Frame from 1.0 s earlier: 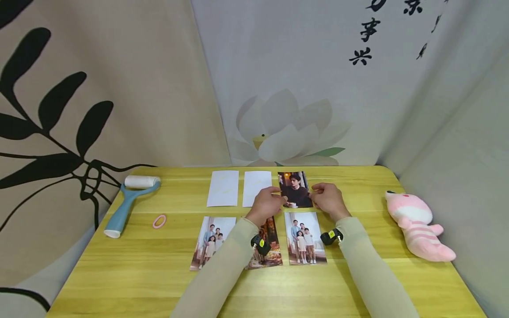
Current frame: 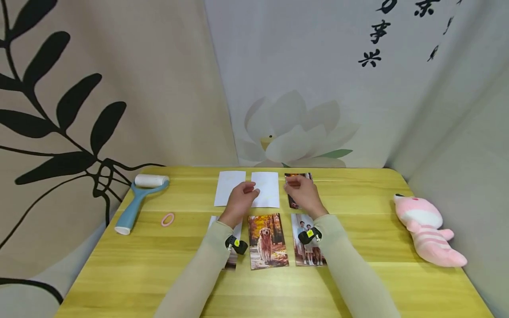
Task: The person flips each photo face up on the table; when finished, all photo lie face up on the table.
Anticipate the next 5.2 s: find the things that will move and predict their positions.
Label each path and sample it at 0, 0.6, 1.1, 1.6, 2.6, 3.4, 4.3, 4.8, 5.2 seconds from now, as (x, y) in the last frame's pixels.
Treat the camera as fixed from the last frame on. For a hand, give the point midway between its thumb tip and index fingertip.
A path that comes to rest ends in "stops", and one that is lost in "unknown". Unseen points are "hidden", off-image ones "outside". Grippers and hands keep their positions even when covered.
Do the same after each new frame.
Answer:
close-up portrait photo of man: (265, 189) (265, 189) (265, 189) (265, 189) (265, 187) (264, 178) (269, 182) stops
left hand: (253, 187) (253, 187) (253, 188) (251, 187) (252, 191) (261, 184) (273, 194) (256, 187) (247, 187)
right hand: (281, 184) (265, 188) (260, 199) (262, 197) (262, 198) (260, 180) (268, 184) (270, 179) (273, 178)

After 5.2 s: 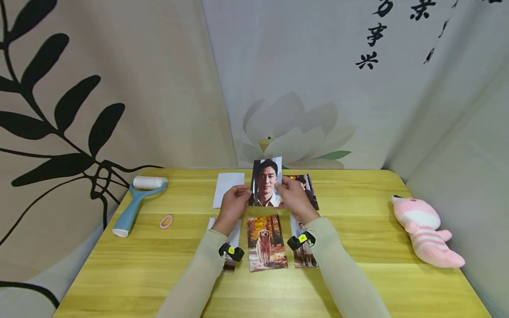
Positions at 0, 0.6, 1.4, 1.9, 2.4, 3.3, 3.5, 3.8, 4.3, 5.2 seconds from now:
left hand: (246, 189) (245, 190) (246, 196) (246, 196) (245, 195) (217, 191) (212, 190) stops
right hand: (271, 180) (271, 182) (272, 196) (269, 199) (269, 194) (236, 192) (230, 192) (226, 194) (225, 198) (225, 199)

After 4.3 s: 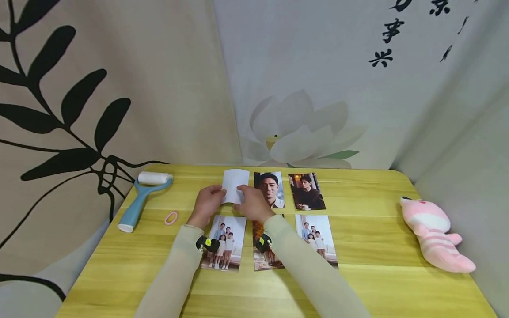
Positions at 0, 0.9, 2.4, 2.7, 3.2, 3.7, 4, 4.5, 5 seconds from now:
autumn dog photo: (235, 186) (234, 186) (241, 178) (241, 180) (240, 179) (237, 180) (235, 180) (232, 183) (232, 190)
left hand: (219, 188) (216, 190) (239, 189) (244, 193) (238, 190) (222, 188) (216, 188) (212, 191) (213, 195)
right hand: (231, 196) (230, 196) (238, 176) (241, 178) (244, 177) (243, 179) (241, 181) (240, 190) (239, 197)

